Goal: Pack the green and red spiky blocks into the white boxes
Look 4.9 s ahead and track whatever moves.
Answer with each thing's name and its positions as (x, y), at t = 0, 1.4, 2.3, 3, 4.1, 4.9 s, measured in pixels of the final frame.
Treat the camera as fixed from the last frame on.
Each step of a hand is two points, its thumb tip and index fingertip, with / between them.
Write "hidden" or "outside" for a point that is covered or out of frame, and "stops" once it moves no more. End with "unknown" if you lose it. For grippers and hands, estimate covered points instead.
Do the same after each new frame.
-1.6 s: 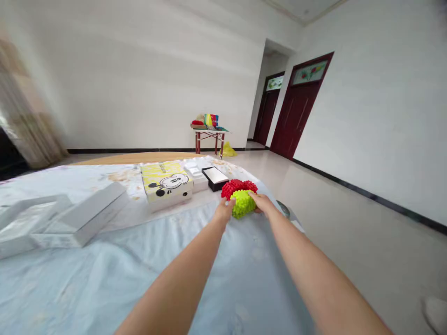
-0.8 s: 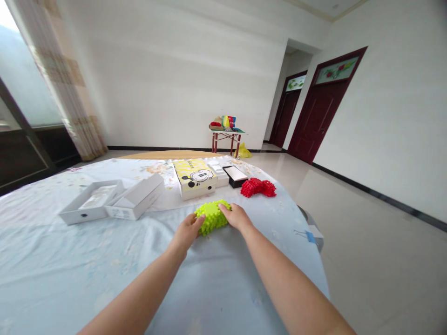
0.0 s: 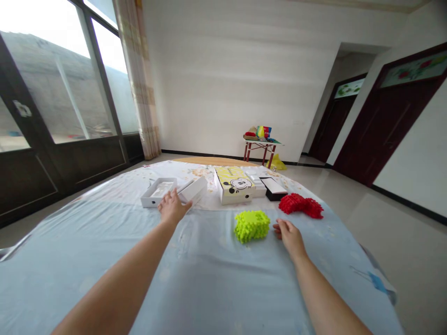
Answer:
white box with printed label: (158, 193) (162, 216) (170, 228) (148, 226) stops
plain white box: (193, 198) (193, 198) (193, 198) (193, 202) (196, 230) (196, 223)
white box lid: (192, 189) (186, 190) (186, 190) (189, 191) (191, 217) (201, 172)
white plastic insert tray: (162, 190) (161, 213) (170, 224) (150, 222) stops
left hand: (190, 200)/(174, 188) (188, 227)/(191, 222) (147, 215)/(149, 208) (196, 209)/(196, 205) (187, 238)/(175, 218) (188, 243)/(184, 231)
right hand: (279, 219)/(276, 221) (275, 224)/(273, 223) (274, 224)/(272, 223) (274, 224)/(272, 222) (203, 209)/(192, 193) (203, 169)/(210, 165)

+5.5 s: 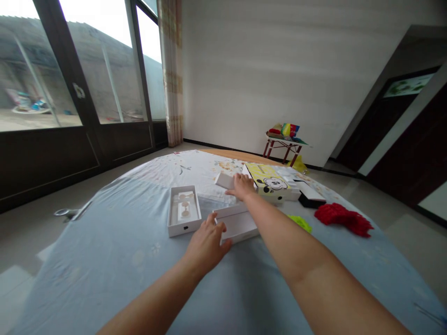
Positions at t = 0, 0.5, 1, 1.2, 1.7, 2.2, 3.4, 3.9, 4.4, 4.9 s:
white box with printed label: (184, 210) (184, 210) (185, 208) (188, 214) (208, 246) (208, 247) (241, 254) (244, 258) stops
plain white box: (235, 224) (241, 226) (238, 210) (239, 211) (243, 213) stops
white box lid: (226, 181) (223, 198) (214, 198) (214, 198) (214, 198) hidden hidden hidden hidden hidden
white plastic insert tray: (184, 207) (184, 207) (185, 202) (188, 206) (209, 237) (213, 215) (223, 194) stops
left hand: (228, 242)/(226, 234) (222, 231)/(219, 220) (183, 226)/(180, 222) (191, 228)/(188, 232) (203, 207)/(199, 207) (197, 216)/(198, 213) (226, 233)/(223, 231) (229, 230)/(225, 231) (223, 224)/(219, 229) (222, 226)/(221, 229)
right hand: (226, 190)/(234, 179) (235, 204)/(234, 196) (233, 222)/(230, 218) (233, 221)/(230, 210) (233, 245)/(230, 236) (234, 226)/(231, 212) (302, 228)/(303, 208) (291, 240)/(276, 210) (289, 239)/(276, 214) (269, 245)/(261, 215)

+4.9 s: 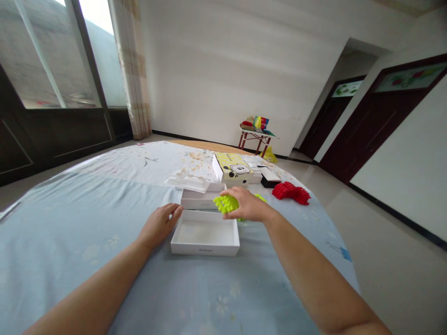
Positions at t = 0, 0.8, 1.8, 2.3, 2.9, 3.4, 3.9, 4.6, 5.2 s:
small stack of green blocks: (226, 203) (194, 233) (186, 237) (188, 239) (188, 239) (188, 239) (188, 239) (188, 239) hidden
green window-frame block: hidden hidden (241, 218) (241, 217) (215, 209) (189, 233) (189, 233) (189, 233) hidden
solid-topped green block stack: hidden hidden hidden hidden hidden hidden hidden (242, 199) (187, 233)
right hand: (225, 220)/(220, 197) (203, 238)/(202, 224) (193, 233)/(189, 224) (247, 216)/(251, 218) (223, 209)/(223, 212) (199, 228)/(194, 218) (247, 216)/(238, 193) (245, 210)/(236, 191) (185, 248)/(179, 216)

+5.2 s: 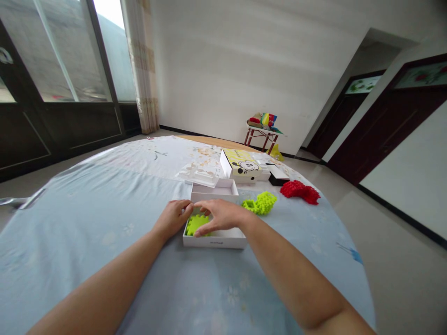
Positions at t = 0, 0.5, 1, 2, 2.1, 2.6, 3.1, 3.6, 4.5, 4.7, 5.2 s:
stack of green frame blocks: hidden hidden hidden (249, 204) (247, 199) (218, 222) (217, 226) stops
green ring block: hidden hidden hidden hidden hidden hidden hidden hidden (231, 229) (233, 224) (251, 206)
right hand: (197, 238)/(191, 208) (199, 230)/(196, 216) (249, 207)/(243, 191) (251, 214)/(242, 198) (248, 211)/(239, 193) (219, 238)/(211, 216) (219, 230)/(213, 222) (223, 231)/(218, 225) (237, 231)/(226, 224) (236, 219)/(227, 217) (240, 197)/(236, 191)

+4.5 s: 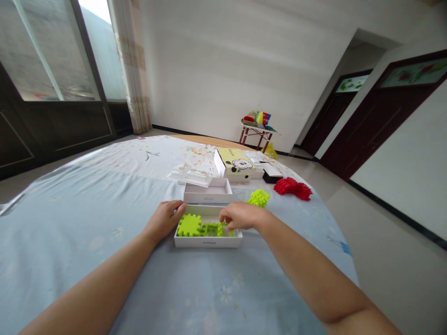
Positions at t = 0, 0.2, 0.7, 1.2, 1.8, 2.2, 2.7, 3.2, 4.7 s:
green ring block: (225, 228) (227, 223) (244, 205) stops
window-topped green block stack: hidden hidden hidden (258, 195) (258, 195) (224, 209) (212, 224) stops
right hand: (230, 230)/(220, 223) (229, 218)/(221, 216) (234, 196)/(229, 190) (256, 197)/(264, 185) (257, 199)/(261, 187) (227, 223)/(220, 197) (214, 237)/(206, 213) (217, 239)/(208, 212) (257, 212)/(252, 194)

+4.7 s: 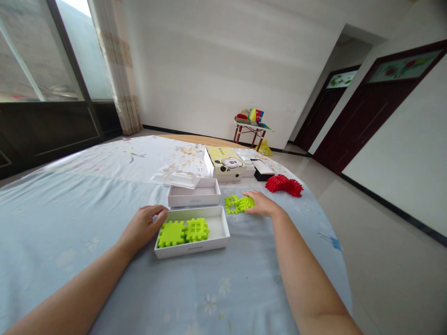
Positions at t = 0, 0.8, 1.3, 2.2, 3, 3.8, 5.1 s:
small stack of green blocks: hidden hidden hidden (246, 200) (241, 196) (215, 219) (214, 226)
left hand: (169, 213)/(172, 216) (169, 213)/(171, 216) (169, 212)/(171, 217) (165, 205)/(170, 212) (218, 233)/(215, 241) (179, 205)/(182, 210) (194, 232)/(190, 227)
right hand: (247, 212)/(242, 194) (242, 214)/(240, 191) (249, 211)/(241, 193) (247, 211)/(241, 193) (241, 205)/(234, 184) (219, 231)/(205, 206) (221, 236)/(210, 214)

